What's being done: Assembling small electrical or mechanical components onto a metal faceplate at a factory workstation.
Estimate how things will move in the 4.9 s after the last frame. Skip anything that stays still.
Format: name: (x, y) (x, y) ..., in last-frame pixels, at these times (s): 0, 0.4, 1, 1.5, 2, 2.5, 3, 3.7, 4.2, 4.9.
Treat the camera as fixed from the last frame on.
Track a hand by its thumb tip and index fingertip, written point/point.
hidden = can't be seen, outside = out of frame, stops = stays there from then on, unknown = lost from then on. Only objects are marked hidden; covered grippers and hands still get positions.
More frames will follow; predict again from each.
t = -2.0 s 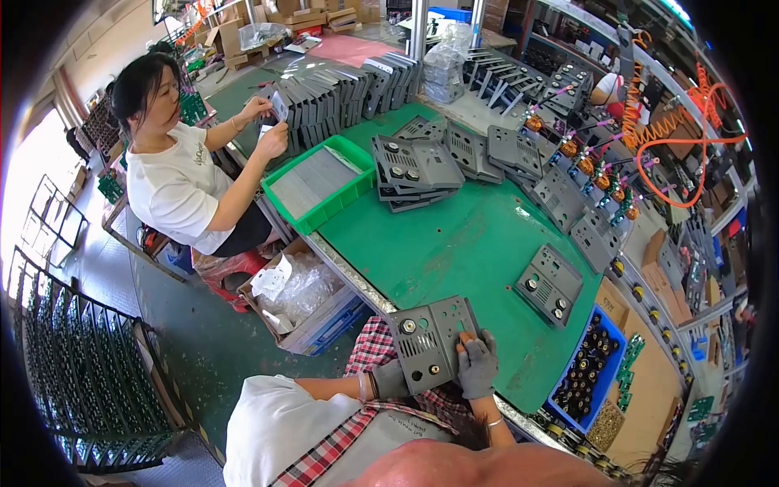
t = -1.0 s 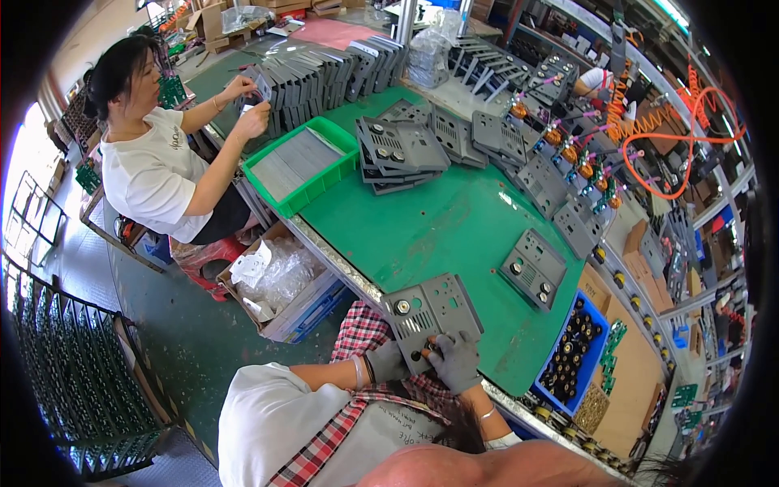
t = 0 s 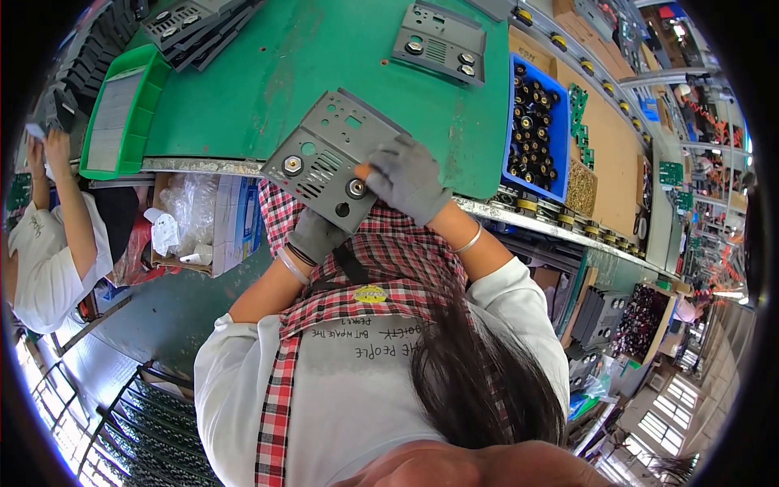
gray metal faceplate: (335, 158) (334, 154) (340, 116) (340, 116) (340, 116) (340, 116) (339, 121) (334, 142) (340, 134) (342, 135)
black and brass socket connector: hidden hidden hidden (369, 170) (349, 200) (343, 199) (339, 194) (345, 195) (346, 195) (352, 189)
left hand: (362, 218)/(364, 191) (350, 229)/(349, 196) (347, 190)/(359, 199) (373, 176)/(364, 171) (326, 191)/(359, 191) (326, 191)/(354, 190) (321, 194)/(341, 191) (321, 206)/(342, 189) (330, 192)/(351, 174) (329, 184)/(357, 172)
right hand: (363, 173)/(375, 163) (354, 191)/(360, 172) (523, 131)/(530, 118) (373, 187)/(377, 160) (350, 213)/(353, 187) (360, 211)/(363, 189) (344, 149)/(339, 134) (346, 175)/(335, 161) (363, 198)/(353, 189) (360, 194)/(358, 181)

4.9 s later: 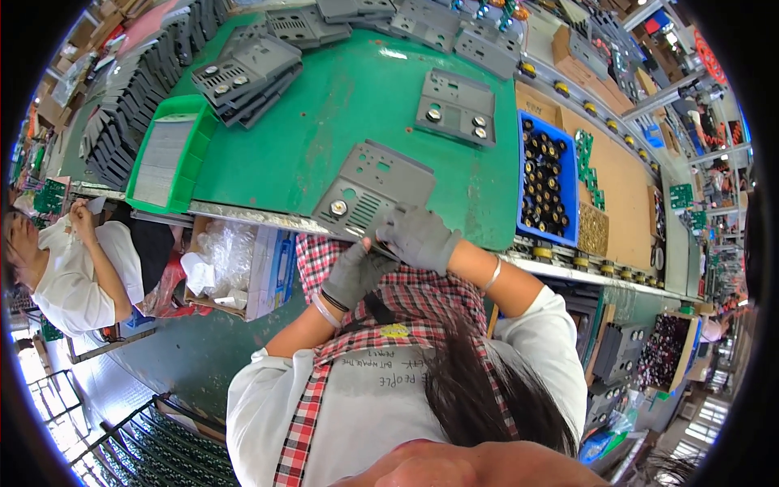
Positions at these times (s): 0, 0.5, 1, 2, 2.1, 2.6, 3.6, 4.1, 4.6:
gray metal faceplate: (374, 195) (376, 196) (390, 182) (459, 101) stops
gray metal faceplate: (307, 24) (307, 24) (307, 24) (307, 24) (307, 24) (309, 25) (374, 168) (378, 198) (395, 190)
black and brass socket connector: (383, 243) (387, 239) (423, 197) (483, 124) stops
left hand: (363, 239)/(386, 228) (363, 237)/(386, 232) (378, 244)/(400, 236) (372, 154)/(374, 150) (339, 74)/(335, 70) (287, 40)/(284, 40) (356, 218)/(355, 206) (403, 262)/(402, 242) (418, 234)/(423, 219)
right hand: (390, 248)/(388, 236) (391, 235)/(403, 226) (409, 233)/(402, 216) (525, 135)/(532, 120) (541, 171)/(549, 164) (528, 212)/(540, 193) (538, 204)/(540, 191) (471, 190)/(477, 170) (462, 184)/(476, 161)

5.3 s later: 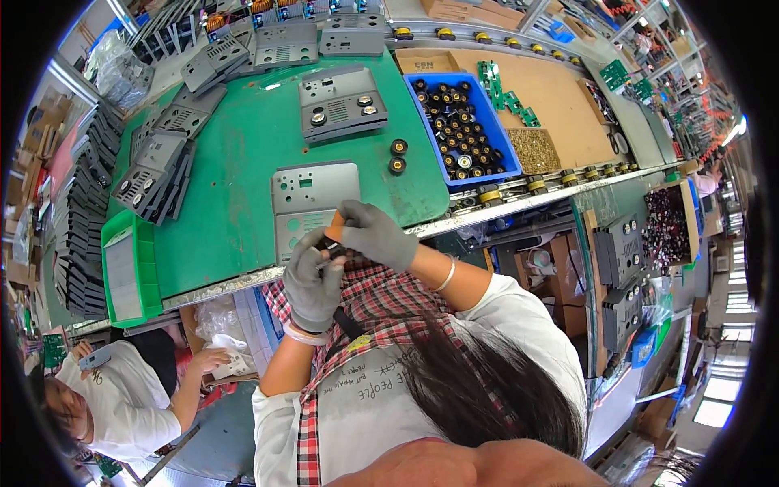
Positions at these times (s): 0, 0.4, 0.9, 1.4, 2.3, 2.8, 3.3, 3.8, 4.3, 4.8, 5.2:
gray metal faceplate: (316, 209) (316, 209) (316, 209) (324, 243) (324, 234) (326, 233) (327, 232) (322, 230) (326, 236) (309, 226) (305, 223)
black and brass socket connector: (330, 248) (315, 259) (311, 271) (308, 277) hidden hidden hidden (304, 271) (294, 264) (286, 257) (285, 257)
black and brass socket connector: (397, 166) (397, 166) (397, 166) (397, 166) (397, 166) (397, 166) (397, 166) (397, 166) (397, 166) (397, 165) (334, 253)
left hand: (346, 257)/(330, 252) (298, 262)/(319, 256) (296, 268)/(313, 254) (299, 286)/(305, 272) (280, 280)/(301, 262) (283, 275)/(296, 263) (285, 279)/(300, 260) (282, 276)/(301, 257) (284, 277)/(302, 262) (269, 269)/(262, 267) (335, 267)/(329, 250)
right hand: (332, 234)/(335, 230) (339, 247)/(339, 224) (323, 278)/(315, 260) (307, 253)/(298, 242) (308, 280)/(304, 270) (309, 273)/(308, 263) (312, 271)/(307, 262) (303, 257)/(313, 248) (309, 272)/(308, 260) (394, 176)/(410, 159) (340, 260)/(337, 242)

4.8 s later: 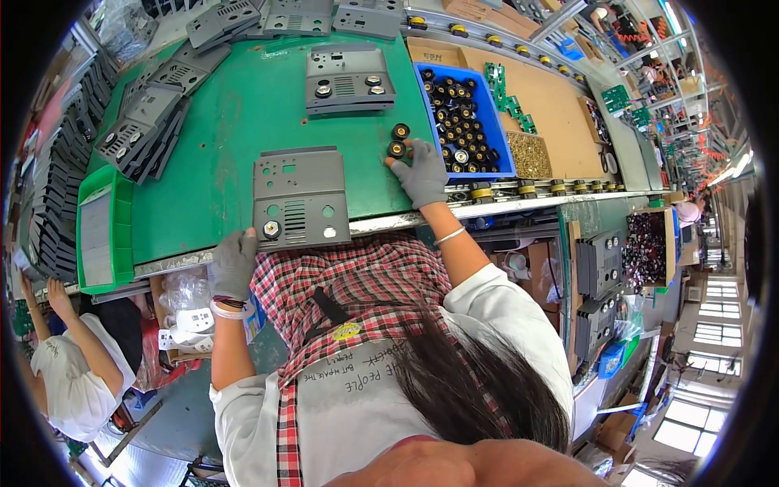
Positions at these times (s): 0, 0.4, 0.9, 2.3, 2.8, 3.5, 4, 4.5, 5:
gray metal faceplate: (299, 198) (301, 194) (301, 194) (284, 230) (283, 225) (284, 224) (288, 222) (286, 219) (275, 208)
black and brass socket connector: (271, 229) (275, 227) (275, 227) (253, 249) (250, 244) (250, 243) (253, 241) (252, 238) (245, 235)
black and brass socket connector: (397, 150) (327, 229) hidden (312, 251) hidden hidden (310, 243) (310, 239) (308, 220)
left hand: (253, 239)/(246, 236) (327, 244)/(323, 225) (284, 241)/(298, 232) (327, 276)/(323, 262) (302, 254)/(306, 233) (324, 265)/(314, 243) (315, 257)/(311, 236) (324, 254)/(319, 232) (304, 241)/(315, 228)
right hand: (393, 160)/(411, 145) (334, 237)/(331, 218) (305, 246)/(307, 225) (307, 213)/(307, 204) (311, 256)/(305, 244) (310, 251)/(306, 241) (305, 239)/(319, 224) (315, 239)/(319, 227) (392, 142)/(395, 116)

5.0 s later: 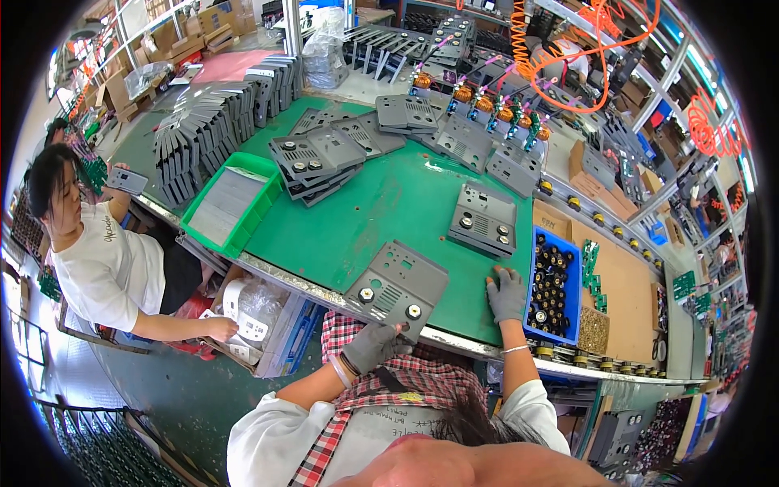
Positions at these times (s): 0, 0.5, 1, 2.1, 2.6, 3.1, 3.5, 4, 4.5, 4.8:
gray metal faceplate: (397, 290) (395, 273) (395, 273) (395, 273) (395, 273) (390, 289) (390, 302) (398, 289) stops
black and brass socket connector: (414, 312) (414, 294) (414, 294) (414, 294) (414, 294) hidden hidden hidden hidden hidden
black and brass socket connector: (495, 278) (472, 276) (430, 281) (402, 325) (395, 328) (396, 334) (396, 339) (398, 335) (401, 332) hidden
left hand: (398, 326)/(409, 321) (404, 337)/(408, 344) (410, 297)/(408, 289) (394, 317)/(413, 319) (385, 316)/(405, 315) (386, 332)/(397, 332) (384, 339)/(396, 337) (389, 331)/(403, 323) (390, 326)/(407, 322) (391, 325)/(409, 324)
right hand: (491, 283)/(502, 263) (463, 283)/(478, 265) (427, 298)/(431, 274) (412, 330)/(410, 316) (402, 328)/(399, 315) (394, 314)/(390, 305) (400, 322)/(395, 313) (405, 338)/(399, 325) (408, 338)/(407, 332) (411, 335)/(414, 328)

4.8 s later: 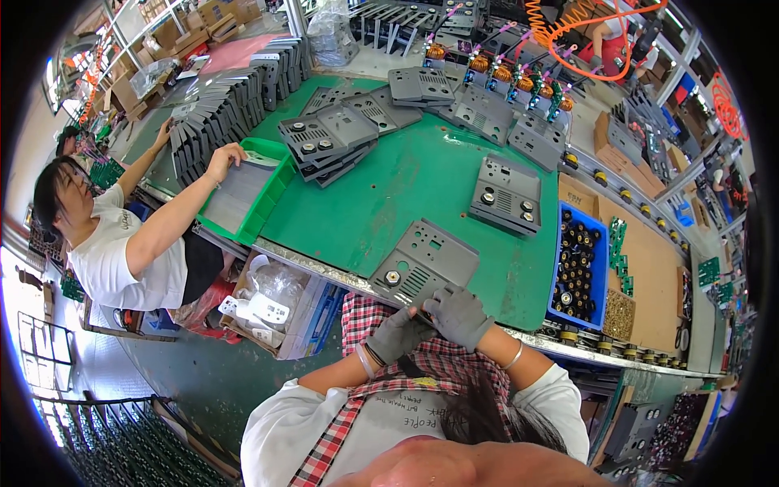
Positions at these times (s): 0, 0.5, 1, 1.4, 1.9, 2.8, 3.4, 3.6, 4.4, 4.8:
gray metal faceplate: (424, 272) (427, 267) (423, 270) (424, 268) (424, 269) (441, 265) (510, 186) stops
black and brass socket connector: (392, 278) (392, 275) (392, 280) (392, 277) (391, 277) (417, 276) (494, 187) stops
black and brass socket connector: hidden hidden hidden hidden (442, 293) hidden hidden hidden (530, 198) (530, 198)
black and brass socket connector: hidden hidden hidden hidden (433, 311) hidden hidden hidden (531, 207) (531, 207)
left hand: (411, 307)/(431, 305) (417, 303)/(434, 298) (414, 309)/(430, 303) (418, 305)/(435, 299) (417, 306)/(434, 302) (420, 309)/(438, 308) (411, 309)/(425, 313) (415, 309)/(428, 313) (448, 311)/(455, 311) (434, 126)/(428, 121)
right hand: (432, 317)/(435, 309) (425, 302)/(435, 295) (429, 309)/(442, 302) (437, 302)/(447, 296) (440, 308)/(449, 301) (461, 309)/(456, 291) (521, 225)/(522, 208) (522, 229)/(521, 207) (563, 283)/(573, 269) (551, 301)/(564, 280)

